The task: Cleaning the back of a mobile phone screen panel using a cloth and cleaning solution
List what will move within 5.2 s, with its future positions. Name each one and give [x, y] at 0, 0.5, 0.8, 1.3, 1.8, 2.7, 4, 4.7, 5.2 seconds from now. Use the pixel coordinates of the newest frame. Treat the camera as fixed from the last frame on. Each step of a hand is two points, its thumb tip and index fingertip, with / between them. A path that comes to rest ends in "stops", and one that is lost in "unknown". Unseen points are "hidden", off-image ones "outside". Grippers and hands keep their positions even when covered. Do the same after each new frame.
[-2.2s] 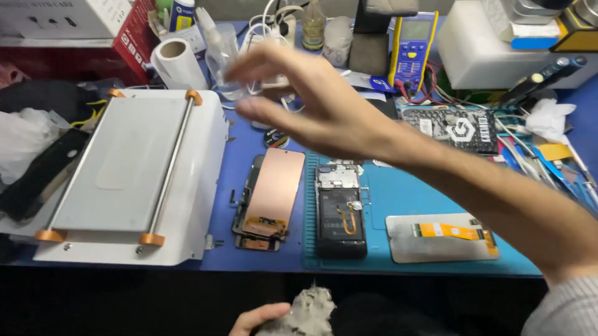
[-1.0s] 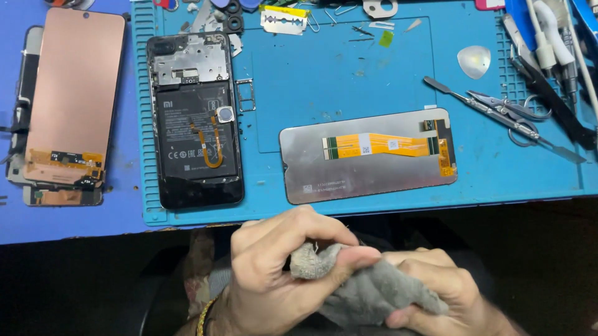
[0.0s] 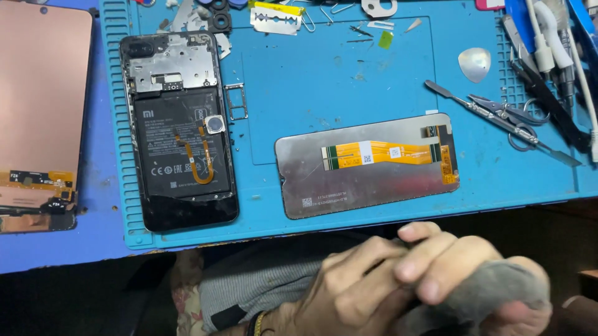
grey cleaning cloth: [486, 294] [476, 294] [475, 254] [473, 205] [391, 206] [371, 210] [333, 213] [326, 210] [307, 210]
silver-backed phone screen panel with orange flex cable: [366, 165] [366, 165] [366, 165] [372, 167] [367, 168] [359, 166] [339, 164] [334, 171] [326, 175]
left hand: [417, 285]/[422, 268] [413, 273]/[415, 277] [391, 247]/[391, 227] [368, 221]/[371, 214] [351, 222]/[358, 212] [328, 238]/[341, 224] [286, 234]/[295, 221] [274, 235]/[289, 224] [264, 241]/[288, 226]
right hand: [520, 308]/[474, 274] [439, 291]/[436, 270] unknown

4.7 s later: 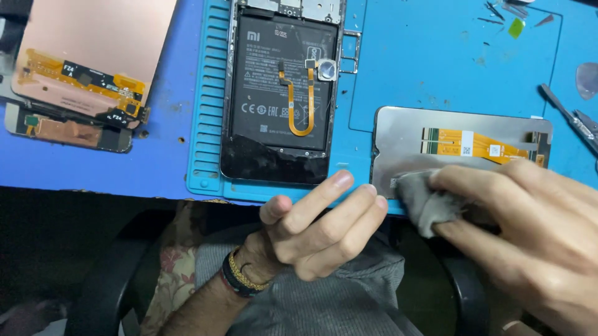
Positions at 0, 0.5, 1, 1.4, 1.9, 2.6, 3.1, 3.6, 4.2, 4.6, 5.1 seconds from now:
grey cleaning cloth: [428, 200] [401, 195] [410, 177] [426, 196] [432, 181] [433, 173] [428, 178] [418, 186] [414, 182] [407, 123] [421, 195]
silver-backed phone screen panel with orange flex cable: [462, 159] [455, 161] [453, 157] [456, 157] [459, 160] [455, 155] [450, 152] [454, 154] [456, 156] [462, 153] [463, 163]
left hand: [374, 215]/[386, 206] [365, 220]/[386, 208] [361, 225]/[384, 208] [370, 208]/[384, 207] [375, 207]/[385, 208] [374, 203]/[382, 209] [368, 208]/[380, 206] [370, 210]/[384, 208] [348, 238]/[353, 238] [362, 234]/[377, 223] [376, 216]/[390, 210]
right hand: [463, 306]/[437, 217] [448, 289]/[424, 214] [444, 241]/[424, 203] [450, 267]/[434, 210] [483, 220]/[434, 198] [463, 221]/[440, 185] [462, 209]/[446, 184] [445, 224]/[420, 193] [456, 207]/[417, 183] [449, 166]/[418, 161] [460, 216]/[425, 195]

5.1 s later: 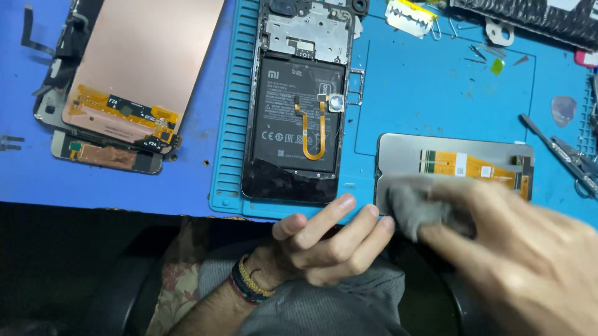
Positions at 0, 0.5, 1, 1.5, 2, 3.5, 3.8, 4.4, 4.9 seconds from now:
grey cleaning cloth: [419, 207] [421, 206] [418, 165] [428, 152] [435, 177] [442, 180] [457, 159] [446, 152] [435, 151]
silver-backed phone screen panel with orange flex cable: [454, 179] [457, 175] [455, 176] [462, 175] [467, 177] [462, 167] stops
left hand: [380, 226]/[391, 221] [383, 221]/[389, 219] [382, 215]/[388, 218] [382, 217]/[390, 220] [387, 214]/[393, 218] [385, 214]/[392, 218] [389, 219]/[394, 220] stops
right hand: [454, 226]/[422, 207] [452, 227]/[428, 211] [459, 204]/[427, 190] [479, 197]/[435, 178] [474, 202]/[439, 186] [488, 219]/[448, 180] [478, 195]/[444, 174] [469, 193]/[439, 155] [468, 192]/[441, 169]

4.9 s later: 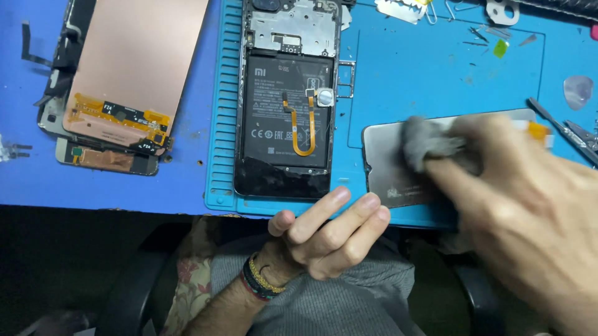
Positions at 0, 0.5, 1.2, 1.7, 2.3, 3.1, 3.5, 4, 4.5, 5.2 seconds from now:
grey cleaning cloth: [432, 145] [408, 193] [485, 183] [404, 197] [402, 207] [498, 202] [450, 198] [473, 168] [518, 157] [488, 158]
silver-backed phone screen panel with orange flex cable: [452, 159] [456, 154] [449, 161] [451, 158] [446, 162] [461, 156] [456, 158] [470, 143] [461, 154] [472, 158]
left hand: [380, 216]/[385, 216] [364, 237]/[370, 240] [367, 227]/[382, 221] [375, 224]/[386, 218] [361, 250]/[372, 238] [395, 254]/[405, 209] [394, 254]/[399, 214] [399, 244]/[413, 213] [387, 222]/[406, 209] [396, 231]/[414, 215]
right hand: [467, 186]/[437, 163] [445, 212]/[421, 188] [491, 243]/[465, 204] [440, 212]/[416, 211] [427, 223]/[410, 217] [503, 215]/[481, 215] [490, 210]/[457, 202] [498, 210]/[467, 178] [539, 183]/[499, 156] [509, 189]/[473, 167]

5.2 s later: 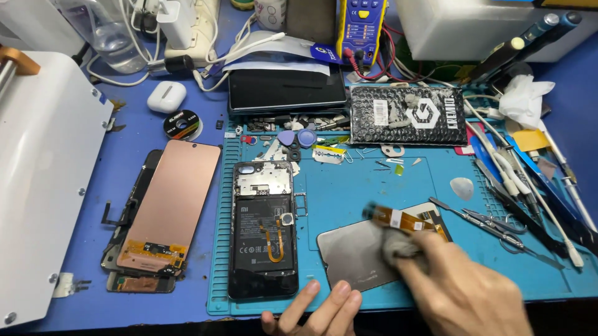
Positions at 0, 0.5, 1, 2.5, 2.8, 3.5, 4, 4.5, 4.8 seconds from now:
grey cleaning cloth: [402, 246] [415, 244] [368, 255] [356, 255] [358, 249] [375, 250] [393, 293] [513, 277] [517, 265]
silver-backed phone screen panel with orange flex cable: [385, 249] [378, 249] [378, 250] [387, 265] [381, 266] [387, 268] [393, 263] [405, 260] [408, 259]
left hand: [345, 313]/[358, 298] [347, 328]/[358, 297] [347, 320]/[358, 299] [367, 329]/[380, 312] [365, 327]/[382, 308] [362, 334]/[386, 306] [370, 328]/[389, 311] [436, 294]/[438, 278] [471, 283]/[460, 253]
right hand: [422, 268]/[394, 254] [436, 277]/[403, 254] [403, 262]/[376, 254] [382, 267]/[368, 257] [389, 272]/[375, 265] [398, 266]/[381, 265] [420, 300]/[404, 308] [508, 290]/[490, 274] [516, 272]/[491, 256]

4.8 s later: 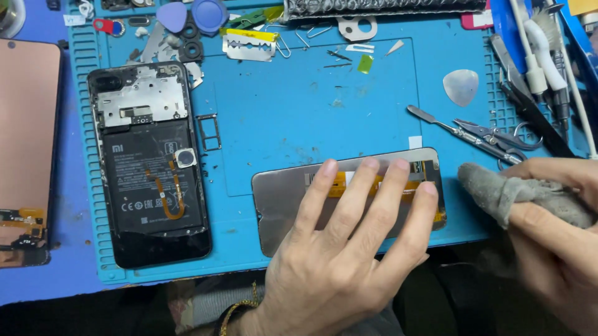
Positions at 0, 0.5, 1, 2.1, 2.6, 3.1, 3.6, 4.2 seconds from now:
grey cleaning cloth: [509, 194] [489, 170] [459, 187] [457, 150] [470, 144] [446, 136] [409, 157] [401, 159]
left hand: [434, 242]/[428, 193] [433, 218]/[430, 189] [427, 223]/[432, 194] [431, 216]/[437, 191] [431, 216]/[432, 202] [436, 213]/[429, 205] [423, 212]/[431, 209] [409, 231]/[423, 219]
right hand: [505, 203]/[476, 182] [492, 182]/[481, 183] [483, 217]/[450, 181] [474, 166]/[463, 170] [516, 146]/[469, 160] [499, 142]/[439, 161] [440, 179]/[425, 167] [430, 169]/[394, 153]

